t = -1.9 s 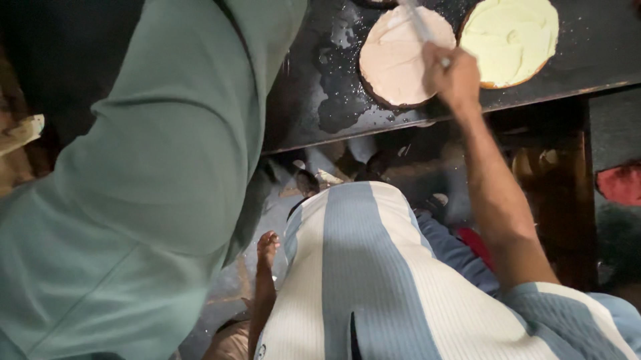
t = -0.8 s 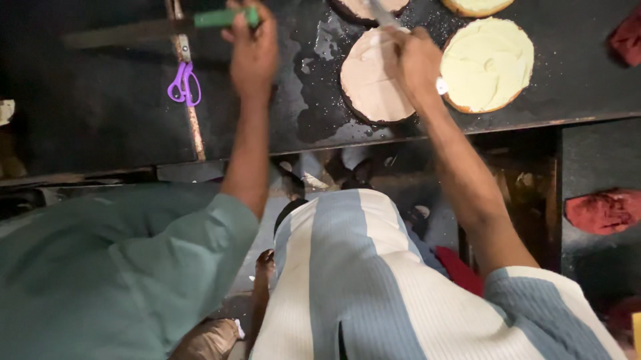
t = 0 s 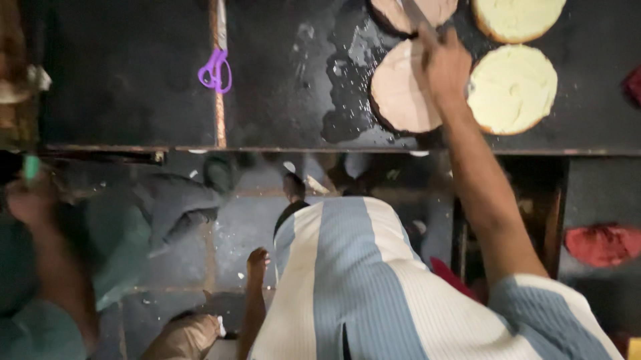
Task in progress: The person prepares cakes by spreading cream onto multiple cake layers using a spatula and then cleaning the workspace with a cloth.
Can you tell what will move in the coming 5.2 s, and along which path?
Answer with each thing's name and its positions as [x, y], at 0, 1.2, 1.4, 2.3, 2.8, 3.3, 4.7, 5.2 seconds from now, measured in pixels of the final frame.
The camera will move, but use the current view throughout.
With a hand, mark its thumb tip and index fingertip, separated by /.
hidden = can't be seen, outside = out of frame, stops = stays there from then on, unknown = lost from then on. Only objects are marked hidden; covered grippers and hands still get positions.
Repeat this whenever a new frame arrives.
long metal spatula: [425, 26] [447, 19] [443, 33] [413, 73] [430, 54] [447, 66] [457, 32] [435, 73]
left hand: [272, 245]/[270, 240] [270, 235]/[275, 236] [273, 235]/[276, 237] [278, 237]/[278, 234] [272, 232]/[272, 227] [272, 238]/[275, 234] [254, 241]/[256, 238] [252, 223]/[252, 222]
right hand: [430, 52]/[425, 28] [444, 45]/[442, 29] [449, 60]/[448, 42] [429, 98]/[426, 85] [435, 77]/[432, 62] [459, 90]/[454, 72] [457, 54]/[451, 37] [453, 47]/[455, 35]

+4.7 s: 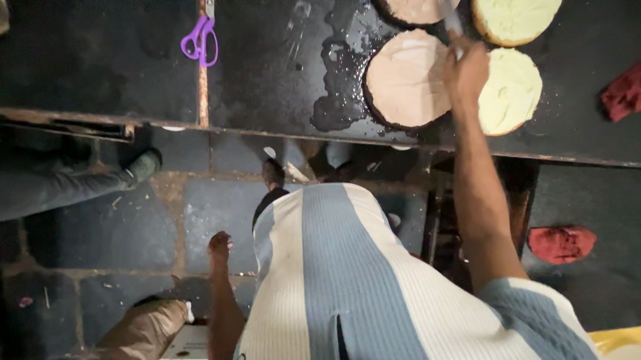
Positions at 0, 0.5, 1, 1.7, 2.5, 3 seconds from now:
long metal spatula: [453, 24] [428, 64] [403, 105] [370, 193] [275, 65] [258, 72]
left hand: [231, 223]/[234, 220] [229, 205]/[230, 204] [336, 169]/[339, 155] [301, 248]/[309, 258] [270, 132]/[249, 116] [206, 208]/[195, 205]
right hand: [455, 47]/[452, 28] [452, 38]/[455, 27] [421, 106]/[431, 83] [451, 117]/[448, 123] [518, 1]/outside unknown

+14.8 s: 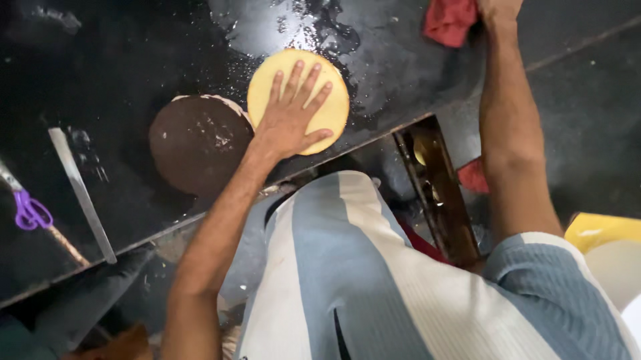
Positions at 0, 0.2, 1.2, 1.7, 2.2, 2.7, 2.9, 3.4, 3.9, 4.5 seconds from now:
long metal spatula: [82, 195] [82, 195] [82, 195] [79, 194] [121, 285] [281, 224] [255, 204] [230, 190] [264, 65] outside
red cleaning cloth: hidden hidden [108, 264] [110, 260] [57, 213] [73, 170] [71, 177] stops
chocolate layer cake: [200, 143] [200, 143] [200, 143] [200, 143] [200, 143] [200, 143] [200, 143] [205, 132] outside outside
left hand: [333, 135]/[333, 82] [335, 134]/[319, 72] [59, 292]/[63, 280] [64, 296]/[69, 266] outside [81, 218]/[27, 205] [120, 241]/[121, 221] [191, 138]/[216, 129] outside outside

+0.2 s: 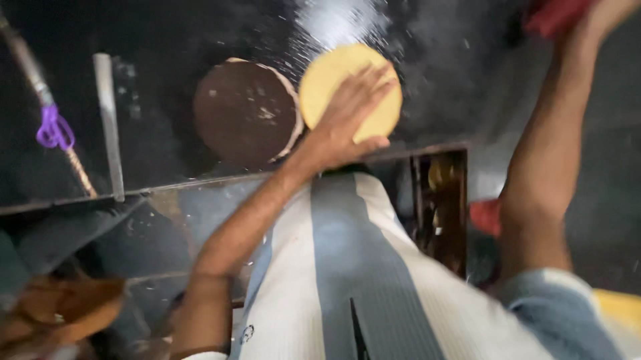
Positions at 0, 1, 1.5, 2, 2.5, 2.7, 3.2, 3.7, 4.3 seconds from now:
long metal spatula: [109, 126] [109, 126] [116, 132] [135, 232] [298, 214] [278, 189] [261, 169] [336, 63] outside
red cleaning cloth: hidden [117, 206] [121, 202] [90, 146] [114, 108] [111, 115] stops
chocolate layer cake: [247, 112] [247, 112] [247, 112] [247, 112] [247, 112] [247, 112] [255, 107] outside outside
left hand: [385, 147]/[389, 84] [69, 220]/[75, 210] [72, 226]/[85, 199] [27, 167]/[40, 148] [115, 157]/[70, 132] [145, 190]/[150, 170] [236, 109]/[264, 108] outside outside

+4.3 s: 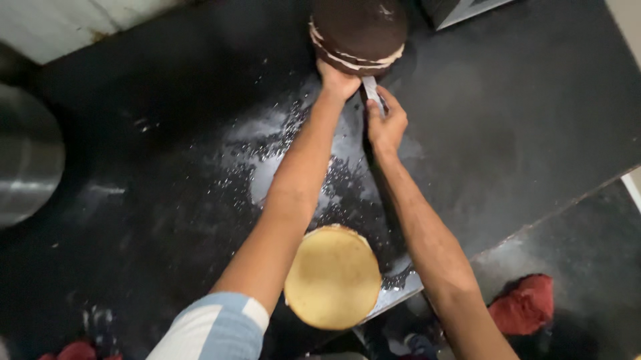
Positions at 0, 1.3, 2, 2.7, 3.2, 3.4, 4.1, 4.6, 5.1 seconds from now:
long metal spatula: [372, 90] outside [348, 315] [403, 120] [249, 340] [306, 315] [477, 240] hidden hidden
red cleaning cloth: [75, 352] [75, 352] [75, 352] [75, 352] outside outside outside outside outside
yellow layer cake: [333, 277] [333, 277] [343, 241] [406, 109] hidden hidden hidden hidden hidden
left hand: [322, 42]/[351, 30] [285, 307]/[268, 271] [317, 253]/[290, 224] [136, 347]/[90, 338] outside outside outside outside outside
right hand: [373, 101]/[381, 88] outside [350, 318]/[358, 300] [404, 127]/[414, 117] outside/[280, 344] outside [469, 268]/[477, 265] outside outside

